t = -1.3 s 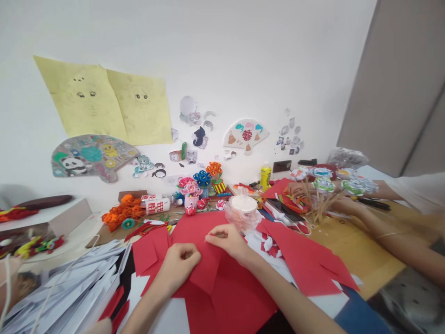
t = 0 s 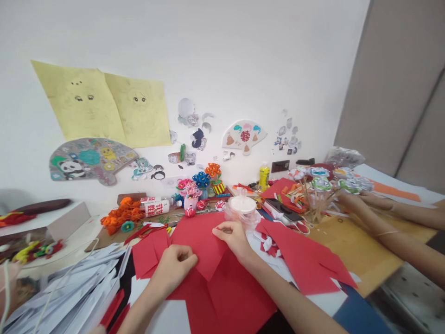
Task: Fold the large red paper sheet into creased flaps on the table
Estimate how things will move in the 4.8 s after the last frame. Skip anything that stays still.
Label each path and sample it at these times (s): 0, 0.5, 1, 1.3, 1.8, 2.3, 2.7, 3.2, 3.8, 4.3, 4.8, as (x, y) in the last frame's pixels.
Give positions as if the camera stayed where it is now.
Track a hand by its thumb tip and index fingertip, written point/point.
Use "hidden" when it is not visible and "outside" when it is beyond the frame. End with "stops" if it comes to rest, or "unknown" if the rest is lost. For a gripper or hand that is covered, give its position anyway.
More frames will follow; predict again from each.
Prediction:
red paper sheet: (207, 254) (202, 257) (199, 260) (198, 257) (202, 250) (202, 248) (204, 247) (198, 250) (202, 238) (203, 252) (206, 257)
left hand: (194, 260)/(185, 267) (188, 251)/(185, 260) (196, 249)/(193, 257) (196, 248)/(194, 240) (204, 257)/(201, 237) (201, 254)/(201, 237) (204, 254)/(202, 238) (189, 241)/(189, 235) (202, 249)/(202, 237) (199, 246)/(202, 246) (203, 245)/(197, 263)
right hand: (211, 231)/(213, 234) (208, 235)/(209, 239) (205, 242)/(215, 248) (205, 242)/(218, 248) (206, 239)/(218, 246) (206, 236)/(216, 245) (208, 234)/(219, 242) (206, 244)/(210, 246) (208, 244)/(209, 245) (205, 242)/(207, 229) (209, 236)/(213, 241)

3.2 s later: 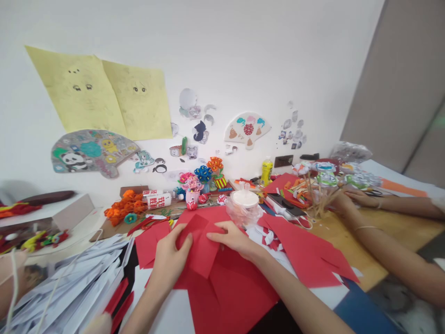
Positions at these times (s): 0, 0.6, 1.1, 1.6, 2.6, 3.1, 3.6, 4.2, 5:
red paper sheet: (200, 243) (203, 231) (205, 245) (208, 249) (211, 270) (215, 273) (219, 255) (215, 248) (211, 267)
left hand: (191, 234)/(191, 228) (204, 241)/(204, 230) (200, 239)/(203, 239) (205, 238)/(198, 255) (208, 244)/(201, 259) (207, 246)/(196, 255) (206, 254)/(197, 261) (202, 248)/(210, 237) (210, 244)/(205, 261)
right hand: (208, 237)/(211, 239) (210, 237)/(210, 238) (207, 235)/(209, 222) (211, 230)/(214, 234) (205, 240)/(223, 243) (205, 241)/(217, 249) (211, 229)/(221, 240) (214, 224)/(216, 237) (206, 238)/(206, 241)

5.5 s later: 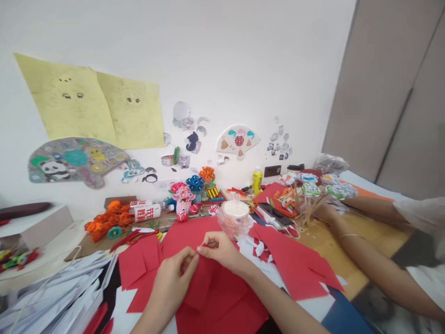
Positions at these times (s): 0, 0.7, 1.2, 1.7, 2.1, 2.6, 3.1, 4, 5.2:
red paper sheet: (200, 280) (208, 251) (199, 269) (205, 261) (199, 253) (193, 256) (193, 261) (183, 254) (189, 240)
left hand: (201, 257)/(197, 269) (188, 264)/(183, 277) (195, 255)/(194, 262) (191, 267)/(188, 275) (181, 254)/(180, 264) (181, 248)/(179, 254) (182, 245)/(180, 252) (170, 237)/(166, 244) (184, 246)/(178, 230)
right hand: (197, 254)/(205, 252) (217, 224)/(224, 231) (201, 241)/(210, 246) (204, 240)/(211, 242) (209, 230)/(214, 235) (199, 249)/(200, 252) (203, 257)/(202, 260) (201, 243)/(199, 252) (202, 239)/(209, 247)

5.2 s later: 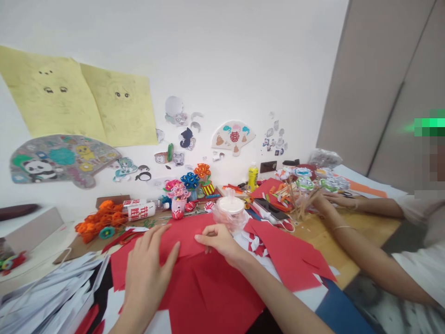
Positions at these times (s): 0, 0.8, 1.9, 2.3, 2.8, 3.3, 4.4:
red paper sheet: (182, 238) (183, 255) (188, 252) (191, 263) (191, 265) (192, 253) (191, 263)
left hand: (177, 245)/(171, 229) (175, 242)/(172, 242) (181, 249)/(184, 249) (186, 251)/(187, 258) (190, 250)/(189, 257) (185, 252)/(185, 257) (185, 251)/(185, 251)
right hand: (195, 237)/(203, 245) (195, 238)/(197, 244) (194, 245)/(197, 233) (190, 251)/(192, 253) (190, 251)/(189, 254) (196, 237)/(197, 240) (196, 242)/(195, 245)

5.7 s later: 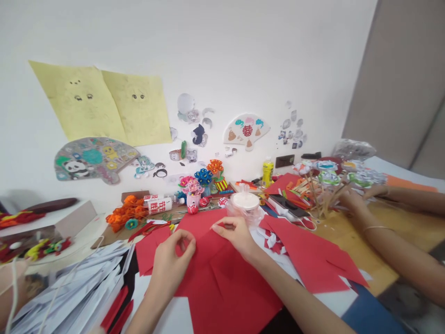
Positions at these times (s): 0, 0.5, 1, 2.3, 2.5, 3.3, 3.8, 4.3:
red paper sheet: (204, 244) (203, 235) (205, 239) (212, 247) (208, 239) (203, 246) (208, 261) (203, 257)
left hand: (193, 242)/(193, 247) (197, 236)/(192, 243) (203, 236)/(203, 239) (198, 253)/(189, 263) (191, 246)/(185, 257) (194, 237)/(193, 244) (198, 241)/(196, 249) (193, 239)/(191, 246)
right hand: (212, 228)/(211, 229) (209, 234)/(210, 217) (202, 248)/(196, 231) (216, 220)/(215, 230) (219, 216)/(217, 224) (211, 231)/(212, 235) (208, 248)/(209, 254) (216, 254)/(218, 261)

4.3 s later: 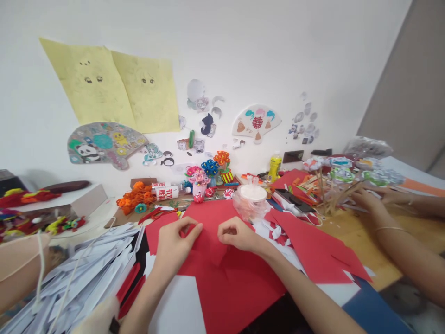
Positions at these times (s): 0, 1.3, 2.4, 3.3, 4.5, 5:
red paper sheet: (211, 242) (207, 225) (207, 232) (216, 260) (214, 247) (213, 249)
left hand: (202, 224)/(198, 231) (209, 238)/(210, 212) (204, 225)/(206, 239) (216, 233)/(215, 238) (205, 237)/(200, 248) (202, 240)/(201, 248)
right hand: (223, 240)/(224, 246) (217, 221)/(226, 229) (222, 215)/(220, 218) (216, 235)/(217, 238) (217, 230)/(215, 219) (219, 232)/(216, 217)

